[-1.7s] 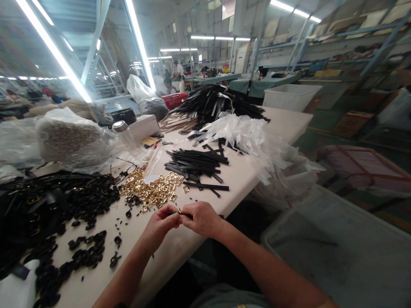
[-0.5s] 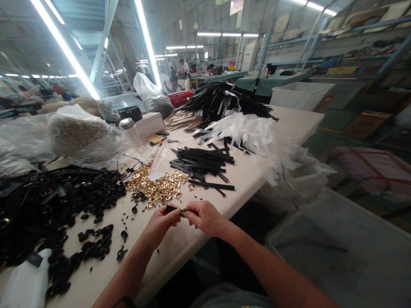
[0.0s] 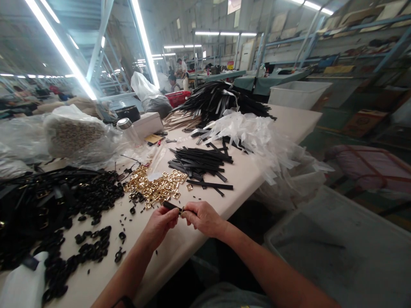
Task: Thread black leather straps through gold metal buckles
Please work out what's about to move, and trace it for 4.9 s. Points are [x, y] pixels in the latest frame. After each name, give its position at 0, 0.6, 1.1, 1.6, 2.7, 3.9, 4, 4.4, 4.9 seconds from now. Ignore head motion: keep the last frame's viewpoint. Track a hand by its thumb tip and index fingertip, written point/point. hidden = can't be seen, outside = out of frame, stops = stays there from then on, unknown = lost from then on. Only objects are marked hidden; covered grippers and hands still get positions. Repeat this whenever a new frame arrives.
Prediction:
black leather strap: [179, 210] [179, 207] [181, 214] [177, 213] [139, 174] [144, 174] [144, 175] [142, 175] [138, 181]
left hand: [180, 210]/[176, 216] [179, 208]/[175, 208] [182, 217]/[186, 205] [179, 217]/[180, 208] [145, 188]/[147, 191] [135, 196]/[139, 196] [137, 195]/[140, 195] [140, 183]/[142, 189] [142, 188]/[141, 191]
right hand: [183, 215]/[184, 221] [181, 209]/[186, 217] [185, 215]/[189, 220] [182, 208]/[193, 214] [141, 187]/[141, 189] [154, 186]/[156, 188] [154, 186]/[156, 189] [152, 187]/[154, 190] [151, 191]/[153, 193]

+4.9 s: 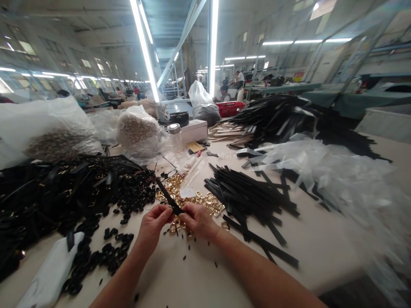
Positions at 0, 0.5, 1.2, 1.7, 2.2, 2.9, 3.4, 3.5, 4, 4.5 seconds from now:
black leather strap: [170, 199] [168, 200] [172, 202] [171, 204] [174, 201] [171, 198] [172, 196] [170, 199] [167, 207] [167, 207]
left hand: [172, 211]/[170, 212] [173, 215]/[175, 211] [176, 216]/[175, 212] [175, 218]/[176, 214] [179, 216]/[177, 213] [181, 217]/[179, 213] [180, 214]/[179, 211] [174, 209]/[173, 206] stops

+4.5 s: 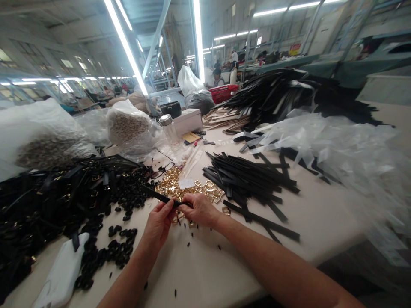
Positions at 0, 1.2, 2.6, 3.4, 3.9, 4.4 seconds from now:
left hand: [174, 201]/[174, 198] [177, 201]/[177, 199] [173, 205]/[176, 199] [168, 200]/[175, 198] [71, 191]/[75, 197] outside
right hand: [178, 207]/[183, 210] [176, 207]/[179, 209] [176, 202]/[181, 208] [175, 207]/[177, 204] [190, 187]/[192, 184] [207, 171]/[207, 174]

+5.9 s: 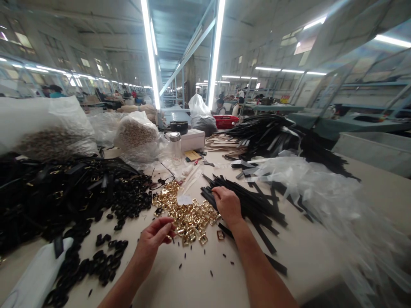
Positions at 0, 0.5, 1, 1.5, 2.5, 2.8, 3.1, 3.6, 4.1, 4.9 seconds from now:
black leather strap: [209, 196] [184, 229] [182, 224] [184, 226] [183, 223] [181, 225] [180, 226] [186, 223] stops
left hand: [172, 224]/[173, 221] [172, 222]/[168, 212] [166, 218]/[164, 210] [172, 224]/[173, 217] [165, 219]/[166, 223] [170, 220]/[171, 227] [169, 219]/[170, 228] [160, 216]/[162, 220] [158, 209]/[159, 210] [176, 220]/[174, 225]
right hand: [213, 193]/[212, 193] [175, 231]/[172, 219] [175, 229]/[174, 224] [176, 228]/[180, 229] [176, 227]/[177, 222] [174, 228]/[173, 223] [175, 227]/[175, 226] [180, 221]/[182, 226] [184, 219]/[185, 222] [181, 219]/[182, 222]

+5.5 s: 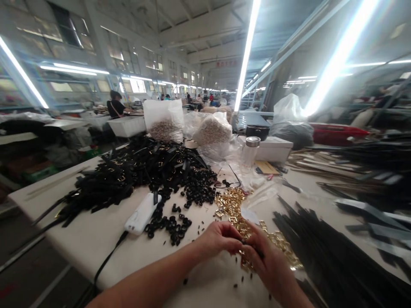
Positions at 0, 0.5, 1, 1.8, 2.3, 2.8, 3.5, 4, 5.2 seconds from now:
black leather strap: [250, 246] [249, 249] [250, 242] [256, 234] [252, 231] [255, 230] [264, 236] [268, 239] [252, 246]
left hand: [247, 246]/[241, 240] [245, 241]/[238, 240] [233, 220]/[229, 223] [237, 242]/[241, 242] [238, 243]/[242, 243] [238, 243]/[242, 243] [238, 245]/[241, 246] [205, 205]/[205, 206] [230, 235]/[230, 225]
right hand: [245, 243]/[245, 221] [238, 247]/[237, 242] [246, 241]/[249, 246] [252, 234]/[254, 238] [251, 232]/[254, 235] [251, 231]/[257, 235] [262, 236]/[262, 240] [265, 236]/[264, 238] [248, 241]/[246, 242]

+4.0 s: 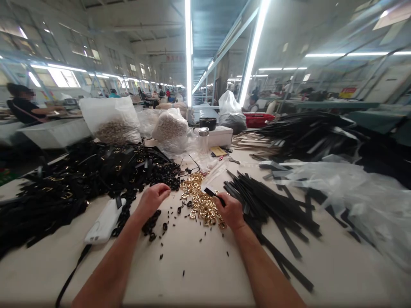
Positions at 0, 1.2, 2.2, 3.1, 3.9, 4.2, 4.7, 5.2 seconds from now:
black leather strap: [218, 198] [209, 207] [207, 212] [209, 209] [210, 209] [208, 210] stops
left hand: [170, 191]/[170, 192] [191, 205]/[191, 199] [197, 209]/[194, 212] [193, 217]/[194, 216] [199, 223]/[201, 224] [199, 212]/[197, 206] [197, 207]/[193, 206] [201, 211]/[199, 205]
right hand: [216, 197]/[216, 200] [205, 205]/[204, 207] [199, 212]/[202, 208] [203, 207]/[204, 205] [204, 208]/[205, 206] [202, 209]/[203, 207] [197, 213]/[199, 210] [199, 212]/[199, 208]

